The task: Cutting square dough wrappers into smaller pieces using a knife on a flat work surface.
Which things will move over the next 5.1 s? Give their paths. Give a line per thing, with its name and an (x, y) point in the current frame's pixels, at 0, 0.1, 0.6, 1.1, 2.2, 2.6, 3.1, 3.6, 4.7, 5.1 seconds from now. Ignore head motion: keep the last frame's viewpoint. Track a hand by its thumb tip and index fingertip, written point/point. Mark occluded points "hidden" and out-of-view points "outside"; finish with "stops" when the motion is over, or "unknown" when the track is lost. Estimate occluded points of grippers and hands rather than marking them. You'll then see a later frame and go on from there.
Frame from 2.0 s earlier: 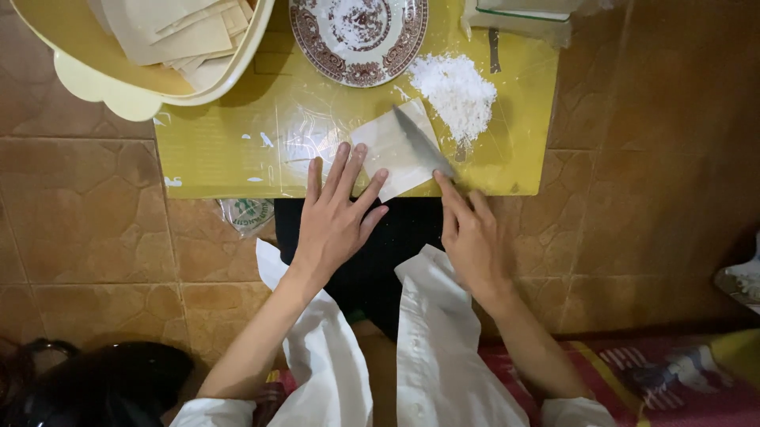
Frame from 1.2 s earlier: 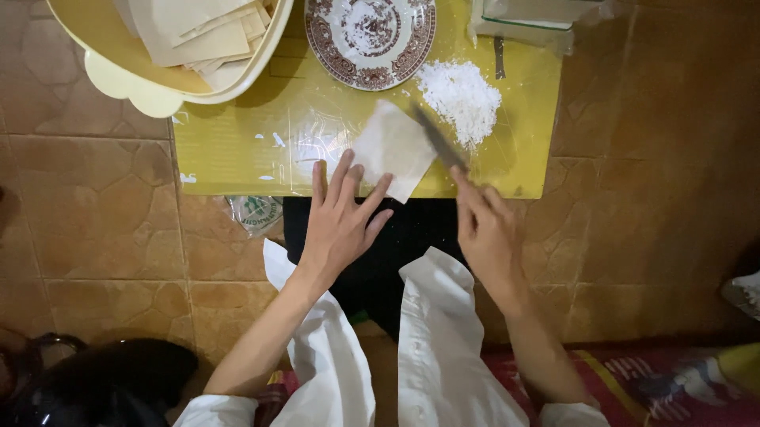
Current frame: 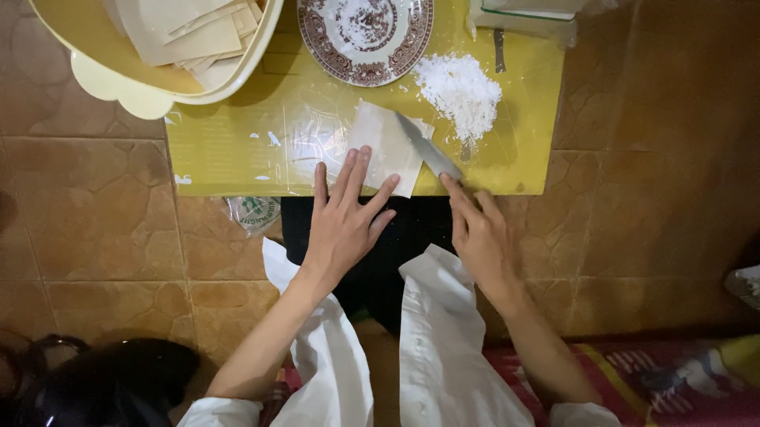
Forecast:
kitchen knife with wooden handle: (444, 167) (452, 163) (458, 159) (418, 165) (427, 169) (412, 177) (423, 169) (456, 154) (418, 161) (443, 148)
square dough wrapper: (388, 151) (388, 149) (377, 153) (382, 155) (383, 151) (379, 147) (379, 145) (371, 149) (383, 149) (382, 149)
left hand: (395, 211)/(400, 178) (395, 212)/(400, 178) (398, 213)/(397, 173) (378, 209)/(369, 178) (381, 209)/(371, 175) (384, 212)/(375, 174) (382, 210)/(374, 173) (388, 214)/(380, 175) (380, 205)/(368, 176) (376, 205)/(369, 176)
right hand: (458, 203)/(442, 175) (462, 201)/(445, 172) (465, 199)/(453, 168) (430, 212)/(411, 179) (440, 217)/(424, 180) (431, 218)/(410, 187) (443, 210)/(424, 177) (466, 200)/(454, 166) (436, 206)/(417, 174) (456, 198)/(441, 163)

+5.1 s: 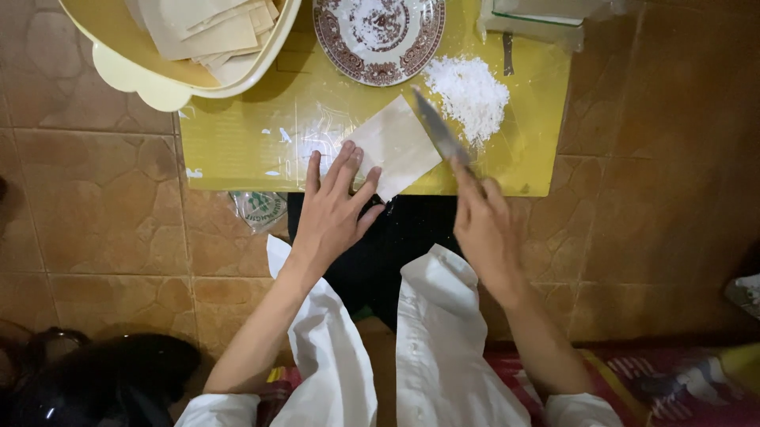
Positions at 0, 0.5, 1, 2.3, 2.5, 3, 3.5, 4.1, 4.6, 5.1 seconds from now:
kitchen knife with wooden handle: (452, 148) (414, 188) (434, 169) (487, 144) (492, 141) (407, 166) (407, 165) (448, 160) (460, 145) (507, 132)
square dough wrapper: (392, 148) (388, 146) (390, 146) (384, 156) (375, 140) (362, 131) (394, 151) (396, 149) (395, 149) (385, 161)
left hand: (385, 203)/(379, 175) (391, 203)/(389, 178) (385, 203)/(384, 186) (385, 180)/(390, 178) (354, 139)/(353, 126) (380, 196)/(366, 162) (401, 216)/(391, 180) (395, 212)/(392, 179) (382, 192)/(388, 180) (364, 172)/(372, 167)
right hand: (464, 198)/(450, 163) (439, 223)/(418, 197) (450, 208)/(433, 176) (502, 191)/(492, 159) (506, 188)/(498, 155) (428, 203)/(410, 174) (427, 199)/(406, 170) (459, 210)/(443, 173) (474, 191)/(459, 157) (510, 191)/(498, 150)

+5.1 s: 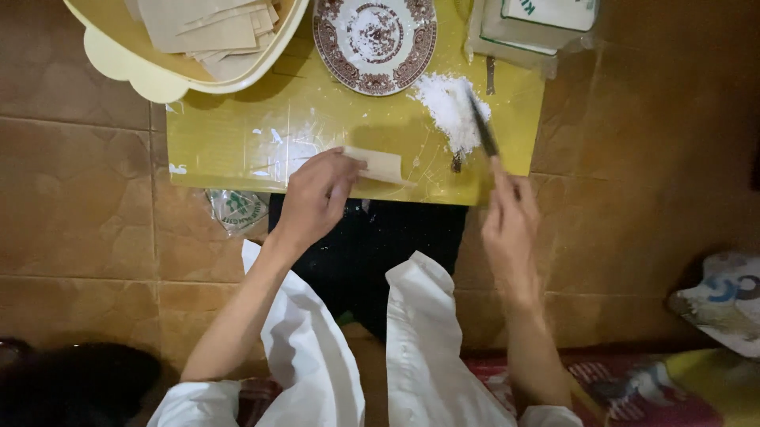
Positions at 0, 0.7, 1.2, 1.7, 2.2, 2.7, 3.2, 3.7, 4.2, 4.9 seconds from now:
kitchen knife with wooden handle: (489, 145) (498, 147) (498, 147) (498, 147) (498, 147) (498, 147) (498, 147) (498, 147) (498, 147) (500, 157)
square dough wrapper: (373, 166) (367, 195) outside outside outside stops
green-and-white pack of wonton wrappers: (547, 14) (547, 14) (547, 14) (547, 14) (547, 14) outside outside (255, 181) (237, 172) (250, 172)
left hand: (356, 174)/(364, 170) (319, 169)/(328, 157) unknown
right hand: (492, 198)/(483, 159) (369, 198)/(361, 171) outside outside (568, 132)/(571, 113) (606, 16)/(594, 16) (613, 18)/(579, 37) (302, 183)/(299, 189) (296, 163)/(291, 157) (503, 200)/(516, 180)

